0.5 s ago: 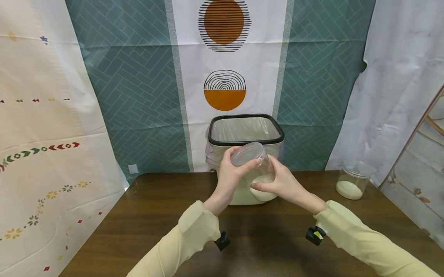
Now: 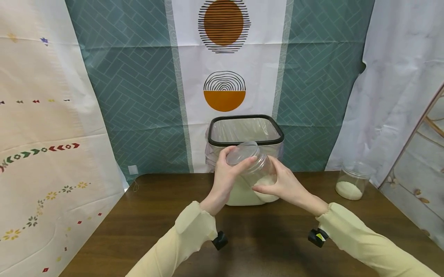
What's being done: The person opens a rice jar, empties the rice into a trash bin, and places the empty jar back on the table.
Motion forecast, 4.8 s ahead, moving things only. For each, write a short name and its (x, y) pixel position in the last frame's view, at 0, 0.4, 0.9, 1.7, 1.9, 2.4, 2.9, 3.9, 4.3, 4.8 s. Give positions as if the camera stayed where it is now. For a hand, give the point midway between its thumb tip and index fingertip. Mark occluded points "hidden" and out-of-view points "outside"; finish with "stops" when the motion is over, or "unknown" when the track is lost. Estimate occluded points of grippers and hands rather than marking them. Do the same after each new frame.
clear plastic jar: (260, 173) (269, 176) (275, 175) (280, 172) (282, 171) (287, 167) (294, 160) (299, 159) (301, 158) (302, 157)
round clear plastic lid: (242, 153) (236, 163) (229, 173) (244, 215) (244, 221) (243, 226) (241, 228) stops
left hand: (243, 153) (235, 161) (228, 172) (243, 214) (244, 220) (242, 225) (239, 230) (241, 233) (242, 221) (242, 204)
right hand: (256, 173) (265, 173) (273, 172) (277, 169) (278, 168) (284, 164) (292, 158) (297, 156) stops

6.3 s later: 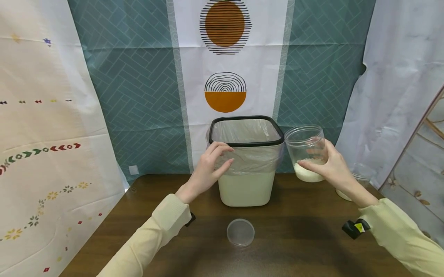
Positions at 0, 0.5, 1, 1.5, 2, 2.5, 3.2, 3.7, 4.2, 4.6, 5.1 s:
clear plastic jar: (306, 154) (307, 152) (307, 149) (307, 145) (303, 139) (303, 133) (294, 126) (286, 122) (278, 120) (275, 119) (274, 118)
left hand: (231, 156) (217, 140) (212, 129) stops
right hand: (304, 150) (305, 148) (305, 145) (305, 141) (302, 136) (300, 131) (292, 125) (286, 122) (278, 119) (273, 118) (272, 116)

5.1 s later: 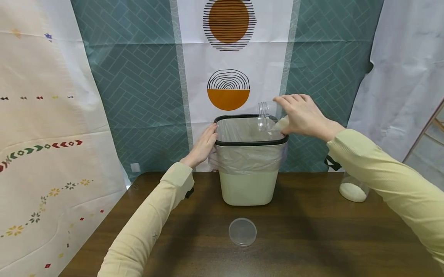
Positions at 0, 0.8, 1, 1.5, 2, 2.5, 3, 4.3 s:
clear plastic jar: (279, 117) (270, 116) (268, 116) (267, 118) (270, 118) (266, 118) (267, 118) (272, 115)
right hand: (276, 115) (268, 112) (264, 110) (262, 117) (265, 117) (264, 117) (264, 117) (272, 114)

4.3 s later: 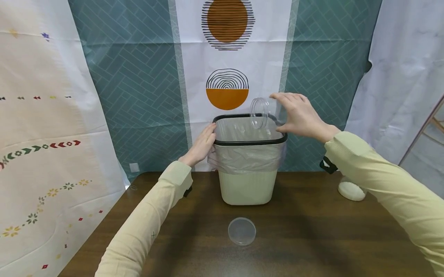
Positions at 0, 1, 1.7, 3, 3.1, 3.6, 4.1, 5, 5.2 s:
clear plastic jar: (271, 114) (286, 110) (293, 121) (285, 172) (281, 177) (277, 192) (273, 199) (269, 216) (270, 217)
right hand: (271, 113) (283, 110) (289, 118) (280, 172) (278, 177) (274, 190) (271, 198) (268, 215) (268, 216)

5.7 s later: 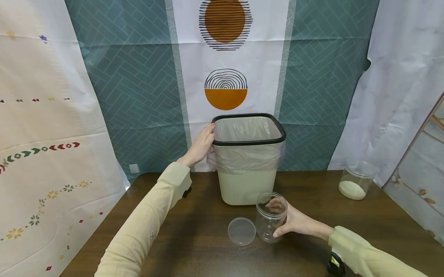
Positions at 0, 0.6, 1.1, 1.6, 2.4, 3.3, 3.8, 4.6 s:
right hand: (271, 218) (278, 215) (292, 205) (313, 186) (352, 167) (378, 172) (368, 176) (360, 177)

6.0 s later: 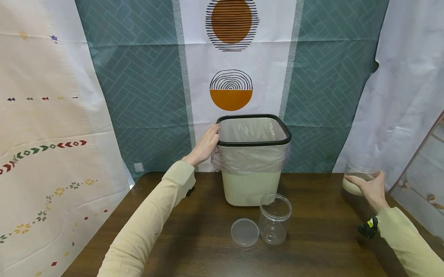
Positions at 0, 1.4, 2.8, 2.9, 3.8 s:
lidded clear jar of rice: (360, 175) (338, 159) (329, 162) (328, 162) (319, 166)
right hand: (363, 173) (339, 157) (327, 159) (326, 159) (316, 165)

